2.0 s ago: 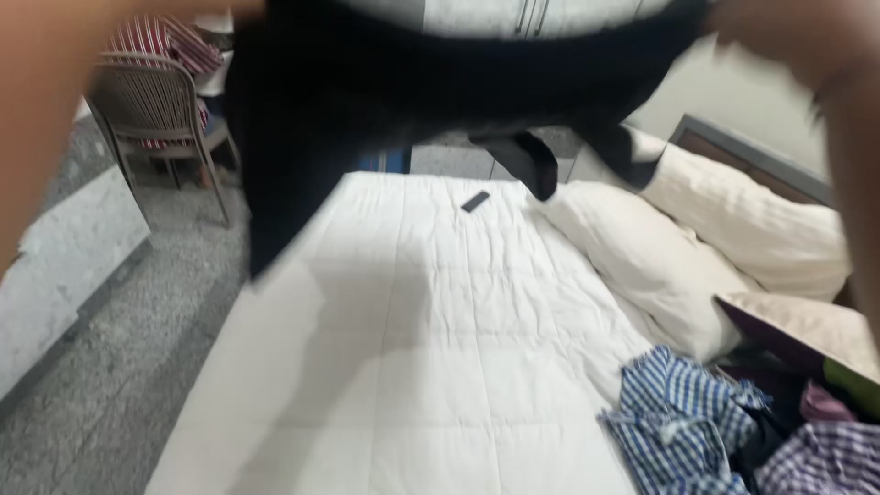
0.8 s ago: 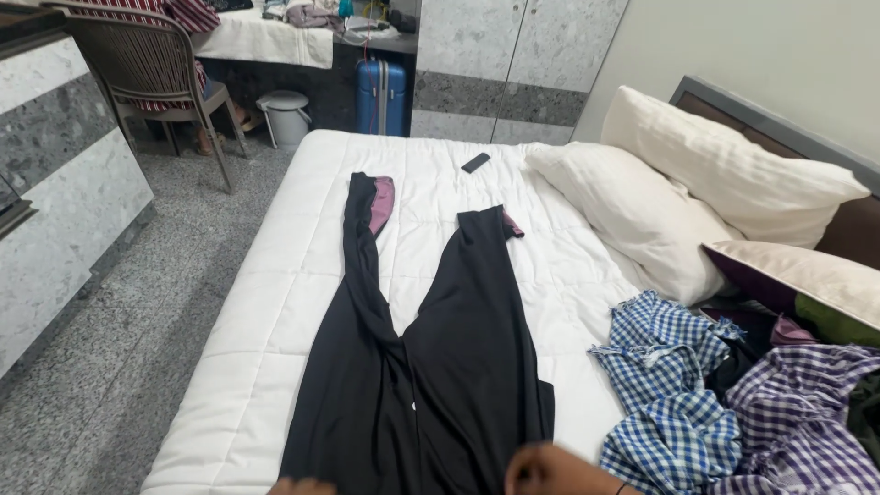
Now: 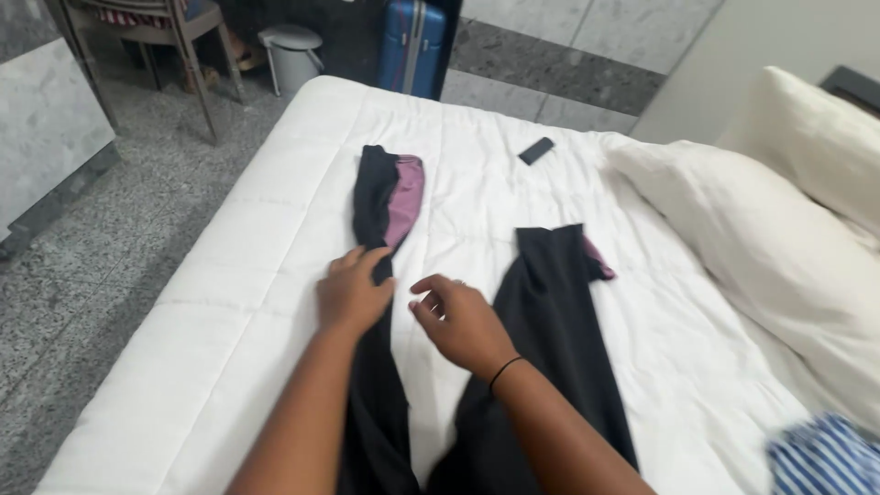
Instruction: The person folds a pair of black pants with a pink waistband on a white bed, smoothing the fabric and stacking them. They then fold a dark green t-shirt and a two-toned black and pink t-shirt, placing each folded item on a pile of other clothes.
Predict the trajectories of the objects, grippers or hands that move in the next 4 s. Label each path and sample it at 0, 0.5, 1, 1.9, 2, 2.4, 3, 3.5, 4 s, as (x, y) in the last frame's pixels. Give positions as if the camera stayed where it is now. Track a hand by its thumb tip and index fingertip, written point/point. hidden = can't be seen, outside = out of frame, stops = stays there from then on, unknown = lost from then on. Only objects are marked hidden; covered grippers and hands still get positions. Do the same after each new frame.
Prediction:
black pants with pink side stripes: (474, 447) (374, 233) (418, 238) (390, 210) (383, 202) (372, 249) (390, 283) (498, 294) (548, 240)
left hand: (393, 285)/(383, 250) (376, 264)/(389, 255) (391, 259)/(378, 246) (350, 161)/(358, 109) (343, 158)/(349, 97) (338, 183)/(336, 150) (396, 191)/(384, 157) (407, 189)/(399, 173) (526, 200)/(526, 197)
right hand: (414, 304)/(419, 291) (415, 209)/(425, 211) (459, 215)/(454, 208) (433, 144)/(438, 127) (428, 135)/(437, 107) (421, 160)/(433, 137) (416, 150)/(434, 140) (533, 168)/(540, 188) (606, 163)/(588, 153)

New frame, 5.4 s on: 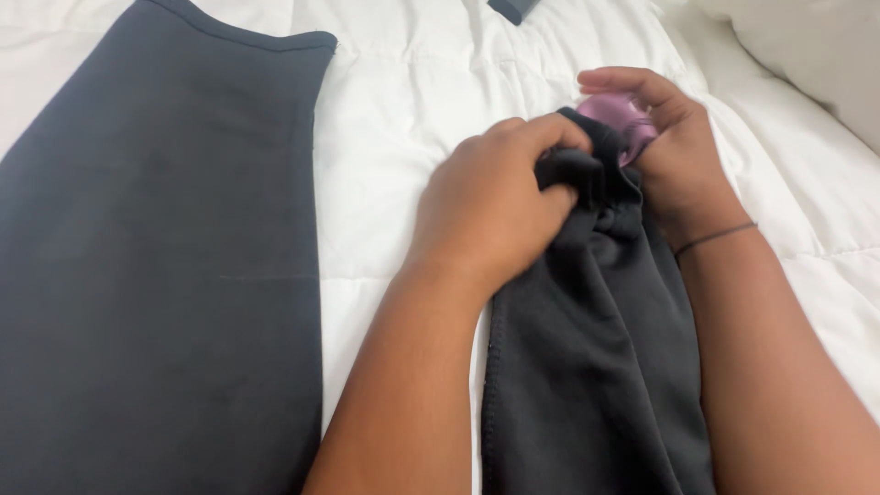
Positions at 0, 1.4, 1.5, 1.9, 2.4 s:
black pants with pink side stripes: (591, 357) outside (598, 451) (521, 327) (495, 446)
left hand: (569, 195)/(576, 152) (461, 167)/(443, 191) (485, 137)/(461, 151) (485, 35)/(452, 58) (446, 268)/(427, 193)

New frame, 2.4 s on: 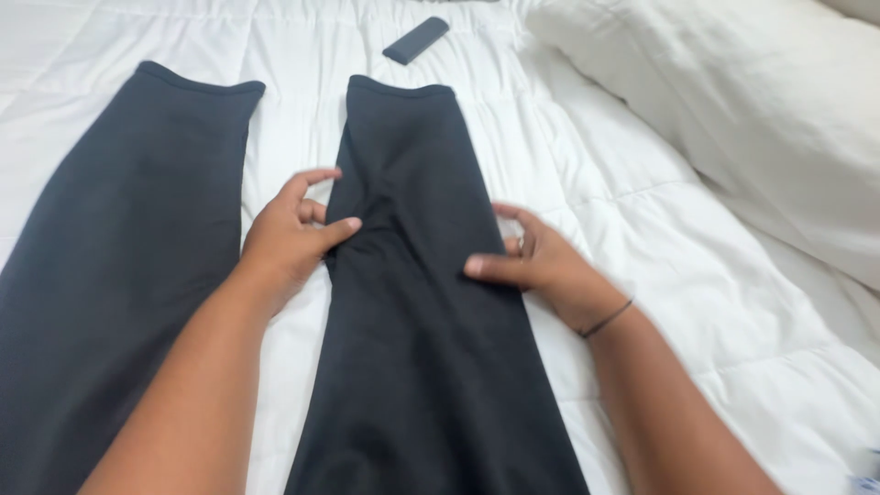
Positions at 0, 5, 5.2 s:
black pants with pink side stripes: (419, 344) (244, 273) (229, 286)
left hand: (357, 223)/(339, 179) (184, 137)/(196, 149) (164, 166)/(169, 176)

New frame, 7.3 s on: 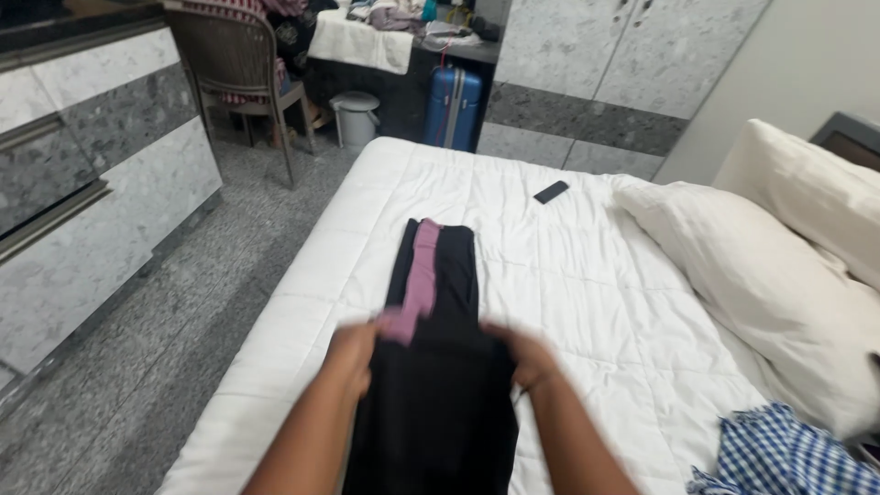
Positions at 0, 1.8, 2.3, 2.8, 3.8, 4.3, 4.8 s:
black pants with pink side stripes: (433, 371) (434, 456) (438, 421) (456, 427) (443, 431) (455, 434) (433, 446)
right hand: (484, 326)/(478, 335) outside (453, 391)/(486, 381) (497, 387)/(512, 384) (521, 377)/(519, 383) (542, 376)/(550, 377) (416, 368)/(429, 347)

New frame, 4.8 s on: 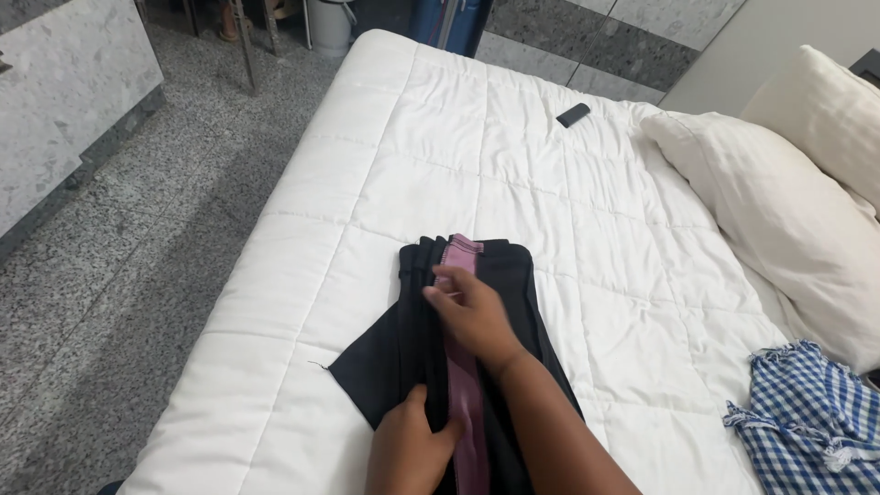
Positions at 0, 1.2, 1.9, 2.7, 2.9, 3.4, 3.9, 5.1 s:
black pants with pink side stripes: (461, 371) (475, 375) (453, 399) (464, 401) (470, 407) (488, 394) (545, 226) (484, 441)
left hand: (457, 413)/(428, 392) (465, 363)/(431, 338) outside/(395, 490) outside/(361, 470) (427, 446)/(370, 425) (463, 429)/(443, 426) (506, 195)/(510, 202) (444, 460)/(393, 414)
right hand: (443, 291)/(453, 269) (520, 417)/(552, 379) outside/(544, 471) (545, 485)/(560, 464) (527, 437)/(546, 421) (532, 414)/(521, 411) (663, 187)/(641, 199) (532, 454)/(543, 446)

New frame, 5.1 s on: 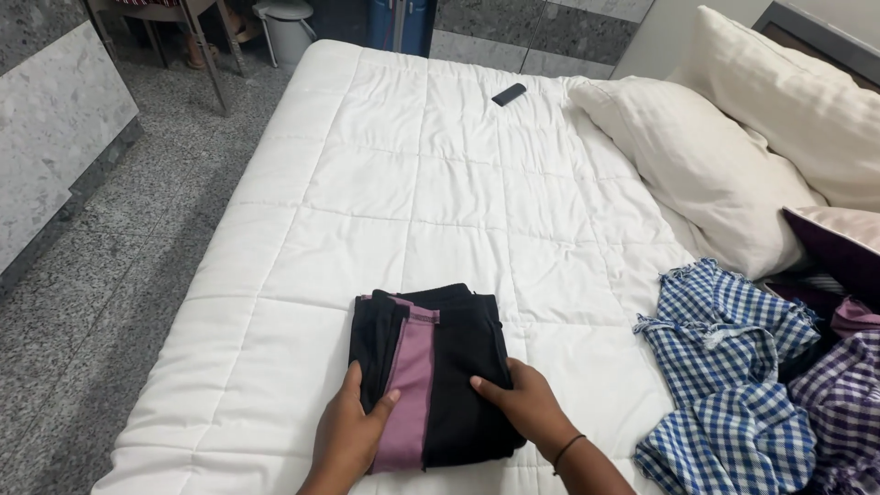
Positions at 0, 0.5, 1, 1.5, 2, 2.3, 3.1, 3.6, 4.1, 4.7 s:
black pants with pink side stripes: (433, 378) (434, 378) (437, 378) (426, 383) (431, 387) (432, 386) (436, 384) (435, 382) (432, 389) (532, 282)
left hand: (397, 395)/(353, 366) (404, 402)/(377, 362) (411, 402)/(414, 372) (417, 408)/(401, 340) (423, 400)/(410, 352) (421, 404)/(398, 346) (412, 399)/(401, 342) (423, 406)/(407, 344) (383, 364)/(346, 354) (364, 337)/(395, 344)
right hand: (472, 382)/(489, 381) (471, 367)/(477, 356) (469, 375)/(480, 345) (431, 393)/(454, 335) (426, 400)/(441, 344) (426, 400)/(454, 338) (457, 377)/(476, 325) (434, 393)/(440, 337) (480, 349)/(483, 358) (513, 321)/(522, 288)

